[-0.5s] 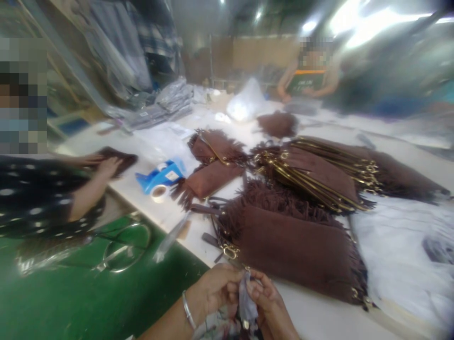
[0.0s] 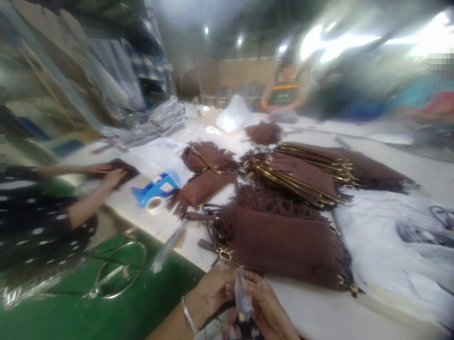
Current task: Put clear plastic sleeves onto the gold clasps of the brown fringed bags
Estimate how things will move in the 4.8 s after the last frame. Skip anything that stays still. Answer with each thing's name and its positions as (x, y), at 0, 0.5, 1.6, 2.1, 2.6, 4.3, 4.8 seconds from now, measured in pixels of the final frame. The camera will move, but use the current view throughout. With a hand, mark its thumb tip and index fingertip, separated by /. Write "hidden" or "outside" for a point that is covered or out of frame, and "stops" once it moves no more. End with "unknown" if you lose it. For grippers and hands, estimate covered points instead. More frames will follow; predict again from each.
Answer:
short pull tab in clear plastic sleeve: (243, 293) (238, 293) (253, 269) stops
left hand: (244, 272)/(242, 276) (239, 266)/(235, 280) (214, 259)/(217, 250) (215, 248)/(218, 250) (218, 256)/(224, 245) unknown

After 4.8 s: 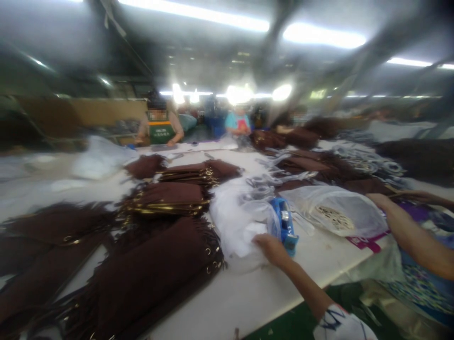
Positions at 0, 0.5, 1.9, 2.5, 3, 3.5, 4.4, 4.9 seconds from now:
long clear plastic sleeve: hidden (256, 235) (223, 282) outside outside outside outside outside
right hand: (257, 240)/(253, 242) (261, 237)/(261, 239) (229, 271)/(232, 266) (153, 330)/(164, 328) outside outside outside outside

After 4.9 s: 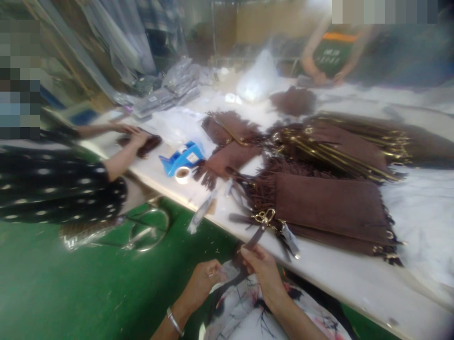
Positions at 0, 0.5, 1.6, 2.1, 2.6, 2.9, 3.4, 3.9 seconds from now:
long clear plastic sleeve: (227, 275) (231, 272) (249, 235) (267, 251) (273, 246) (275, 227) (274, 224) (256, 242)
brown wrist strap with gold clasp: (245, 259) (245, 258) (253, 231) (264, 243) (270, 241) (266, 241) (261, 240) (256, 239)
left hand: (225, 276)/(223, 278) (235, 268)/(236, 267) (255, 233)/(256, 237) (278, 219)/(273, 223) (283, 214)/(272, 223) (278, 213)/(273, 220) (279, 209)/(274, 221) (272, 220)/(266, 221)
right hand: (242, 248)/(242, 247) (243, 250)/(243, 251) (278, 226)/(272, 212) (285, 230)/(275, 213) (284, 235)/(279, 235) (274, 231)/(272, 233) (276, 225)/(270, 232) (279, 223)/(273, 232)

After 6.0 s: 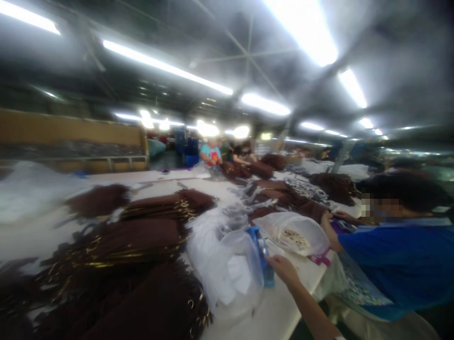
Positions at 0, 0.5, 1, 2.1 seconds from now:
right hand: (267, 254)/(271, 267) (276, 267)/(275, 279) outside unknown

